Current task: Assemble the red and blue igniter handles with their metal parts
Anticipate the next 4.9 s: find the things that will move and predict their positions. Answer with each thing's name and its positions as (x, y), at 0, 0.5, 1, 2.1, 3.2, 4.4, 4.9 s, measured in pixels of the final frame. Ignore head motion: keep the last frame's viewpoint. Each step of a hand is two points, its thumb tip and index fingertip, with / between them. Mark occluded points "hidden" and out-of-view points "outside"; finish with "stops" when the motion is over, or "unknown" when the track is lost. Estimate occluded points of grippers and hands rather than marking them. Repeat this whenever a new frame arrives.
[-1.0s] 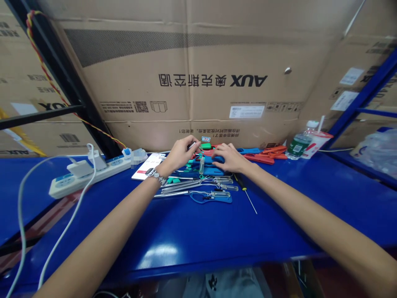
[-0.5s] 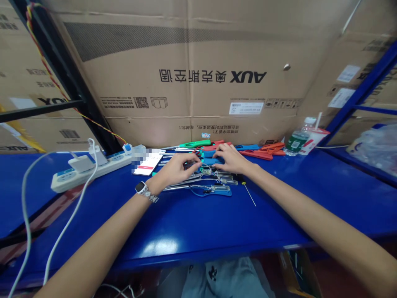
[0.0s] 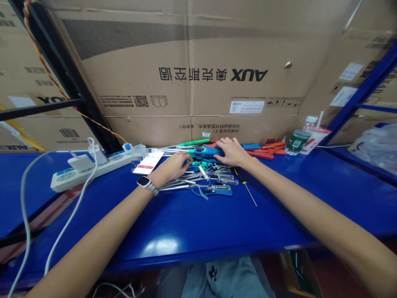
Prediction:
bunch of red and blue igniters: (205, 151) (205, 150) (205, 149) (201, 142) (210, 141) (196, 155) (195, 160)
left hand: (191, 162)/(193, 165) (193, 155)/(196, 156) (193, 158)/(194, 158) (184, 154)/(185, 157) (209, 156)/(211, 159) (186, 174)/(187, 177) (176, 168)/(180, 166)
right hand: (215, 156)/(215, 150) (215, 158)/(210, 147) (211, 156)/(210, 145) (212, 150)/(210, 138) (215, 150)/(214, 139) (208, 159)/(205, 144) (208, 164)/(206, 159)

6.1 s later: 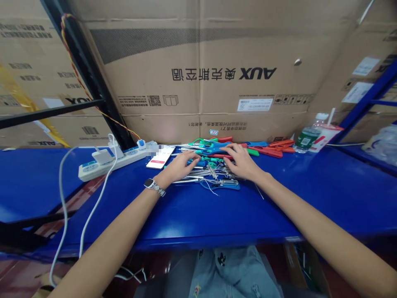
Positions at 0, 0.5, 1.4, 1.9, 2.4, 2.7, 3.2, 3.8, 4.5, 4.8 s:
metal igniter tube with clear tank and wires: (212, 171) (212, 171) (212, 171) (212, 171) (212, 171) (212, 171) (205, 150) (212, 166) stops
left hand: (199, 159)/(201, 161) (209, 184)/(211, 185) (193, 184)/(201, 178) (195, 179)/(200, 177) (196, 177)/(199, 178) (201, 175)/(198, 179) (205, 152)/(202, 156) (203, 167)/(204, 167) (200, 167)/(200, 170) (200, 169)/(202, 172)
right hand: (225, 158)/(218, 150) (210, 192)/(217, 186) (219, 176)/(221, 180) (219, 177)/(221, 180) (215, 165)/(220, 172) (208, 155)/(210, 163) (217, 150)/(218, 146) (225, 175)/(225, 177) (227, 163)/(225, 165) (228, 159)/(225, 162)

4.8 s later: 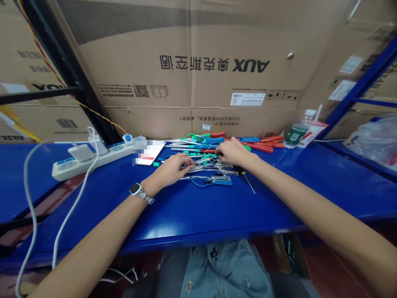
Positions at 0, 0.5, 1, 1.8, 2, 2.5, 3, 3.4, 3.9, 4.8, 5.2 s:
small green plastic trigger: hidden (216, 155) (205, 165) (210, 161) (208, 163) (204, 163) (206, 164) (202, 175) (203, 181) stops
left hand: (192, 165)/(194, 168) (196, 162)/(197, 165) (207, 170)/(210, 164) (206, 164)/(210, 154) (210, 168)/(212, 167) (209, 153)/(209, 159) (207, 161)/(207, 163) (200, 174)/(199, 176) (197, 178)/(199, 180) stops
right hand: (221, 155)/(218, 158) (222, 156)/(221, 158) (209, 164)/(212, 167) (214, 161)/(218, 164) (209, 163)/(212, 167) (204, 170)/(206, 161) (207, 166)/(207, 162) (203, 179)/(203, 173) (210, 178)/(208, 176) (209, 178)/(209, 179) (207, 178)/(208, 176)

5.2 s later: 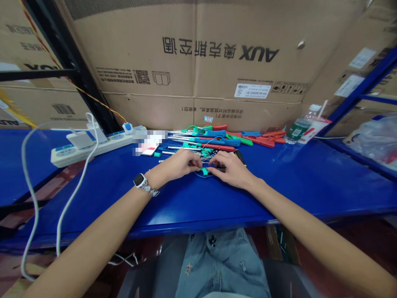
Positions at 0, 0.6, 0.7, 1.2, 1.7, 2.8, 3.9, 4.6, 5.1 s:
left hand: (200, 169)/(201, 170) (199, 174)/(200, 177) (199, 173)/(200, 177) (199, 173)/(199, 178) (198, 173)/(198, 179) (195, 171)/(201, 171) (190, 167)/(197, 173) (190, 158)/(200, 158) (194, 151)/(198, 153)
right hand: (208, 169)/(209, 167) (206, 171)/(206, 171) (206, 170)/(206, 171) (204, 172)/(208, 173) (207, 170)/(206, 172) (208, 172)/(207, 172) (208, 173)/(207, 173) (220, 156)/(216, 159) (225, 148)/(221, 149)

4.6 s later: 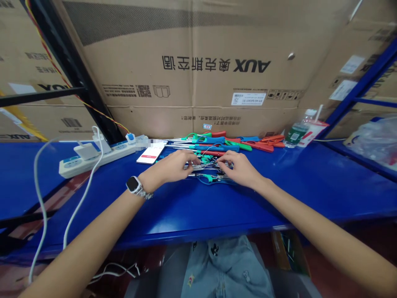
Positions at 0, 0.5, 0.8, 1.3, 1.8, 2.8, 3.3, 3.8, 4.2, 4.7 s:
bunch of red and blue igniters: (212, 143) (212, 143) (212, 143) (212, 143) (212, 143) (209, 141) (209, 138) (209, 138) (211, 130) (211, 132)
left hand: (190, 165)/(200, 165) (194, 158)/(198, 160) (193, 159)/(196, 160) (175, 152)/(181, 152) (182, 155)/(186, 157) (192, 150)/(192, 136) (192, 147)/(195, 132) (196, 145)/(200, 135) (199, 133)/(201, 129) (199, 136)/(202, 132)
right hand: (219, 162)/(216, 165) (224, 155)/(220, 156) (218, 142)/(215, 140) (212, 157)/(209, 154) (216, 150)/(211, 143) (218, 151)/(214, 144) (216, 151)/(214, 139) (217, 150)/(211, 136) (222, 141)/(214, 127) (220, 140)/(214, 130)

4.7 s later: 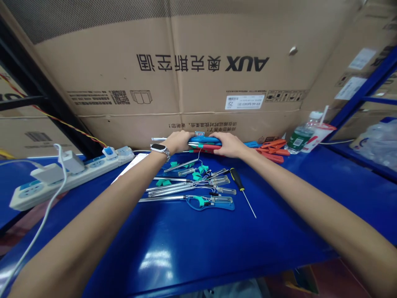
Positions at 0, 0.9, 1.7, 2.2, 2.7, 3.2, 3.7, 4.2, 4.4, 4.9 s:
bunch of red and blue igniters: (202, 143) (201, 158) stops
blue handle half shell: hidden hidden (172, 166) (182, 170) (212, 186) (213, 197) (208, 201) stops
left hand: (190, 147)/(193, 141) (169, 158)/(172, 156) (153, 173)/(156, 172) (166, 173)/(170, 164) (199, 178)/(200, 182) (198, 184)/(199, 188) (189, 180)/(187, 188) (201, 210)/(199, 196) (203, 210)/(201, 197) (204, 211)/(201, 197)
right hand: (214, 151)/(207, 139) (197, 165)/(194, 159) (180, 172)/(180, 173) (187, 173)/(193, 169) (207, 194)/(203, 180) (207, 205)/(202, 191) (205, 211)/(202, 199) (205, 209)/(202, 197) (207, 208)/(204, 197) (207, 210)/(205, 200)

